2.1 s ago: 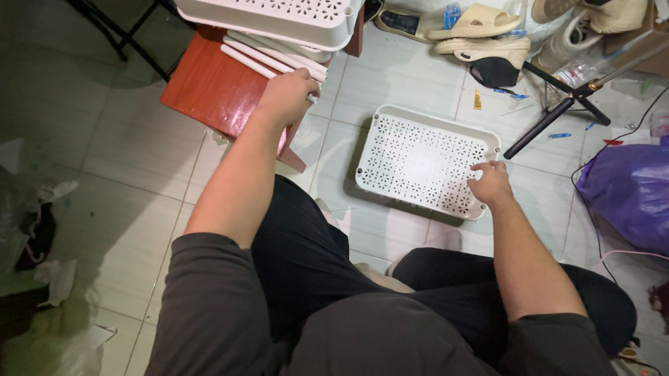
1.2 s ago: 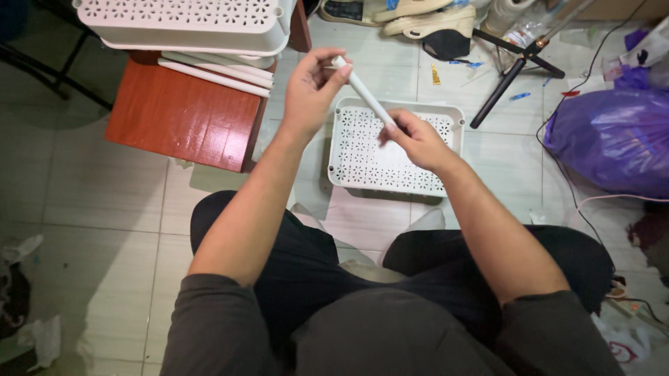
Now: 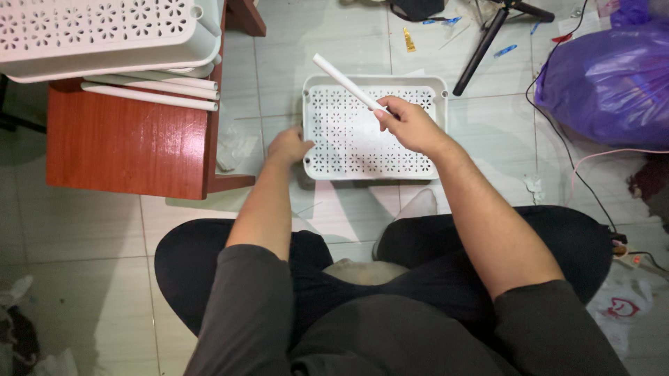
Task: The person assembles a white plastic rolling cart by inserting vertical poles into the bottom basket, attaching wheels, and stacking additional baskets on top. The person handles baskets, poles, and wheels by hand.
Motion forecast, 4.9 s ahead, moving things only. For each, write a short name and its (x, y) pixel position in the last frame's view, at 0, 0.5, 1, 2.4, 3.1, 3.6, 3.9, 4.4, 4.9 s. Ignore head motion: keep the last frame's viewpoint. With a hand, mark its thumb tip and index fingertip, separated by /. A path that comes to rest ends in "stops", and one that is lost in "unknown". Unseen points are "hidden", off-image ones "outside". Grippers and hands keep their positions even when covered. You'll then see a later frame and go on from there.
white perforated basket with caster wheels: (374, 128) (355, 97) (369, 94) (358, 84) (362, 88) stops
white plastic pole: (353, 88) (378, 57) (426, 59) (432, 124) (470, 121) (462, 124) stops
left hand: (310, 146)/(302, 137) (325, 89)/(313, 84) (372, 115)/(361, 96) (354, 165)/(372, 99) (363, 166)/(379, 103) stops
right hand: (376, 115)/(374, 114) (401, 93)/(395, 91) (455, 93)/(451, 90) (456, 134)/(464, 120) (395, 137)/(399, 123) (394, 136)/(393, 130) (400, 141)/(401, 123) (401, 136)/(400, 127) (396, 141)/(398, 124)

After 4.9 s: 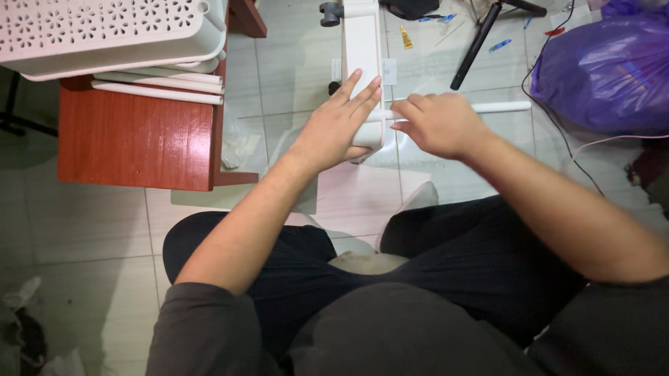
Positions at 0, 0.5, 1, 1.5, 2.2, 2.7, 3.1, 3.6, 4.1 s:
white plastic pole: (457, 111) (461, 113) (454, 114) (439, 121) (463, 123) stops
white plastic pole: (157, 92) (157, 92) (157, 92) (152, 89) (166, 100) (260, 127) (346, 89) (471, 27) (469, 17)
left hand: (366, 151)/(379, 91) (364, 154)/(382, 93) (358, 145)/(365, 81) (219, 106)/(221, 91) (223, 121)/(222, 107) (254, 92)/(240, 75) (286, 47)/(285, 41) (380, 150)/(390, 107) (368, 161)/(392, 123)
right hand: (396, 128)/(398, 111) (391, 120)/(393, 118) (390, 120)/(392, 114) (400, 113)/(395, 102) (418, 107)/(411, 98) (410, 112)/(399, 98) (385, 139)/(373, 114) (505, 48)/(506, 35) (498, 33)/(506, 21)

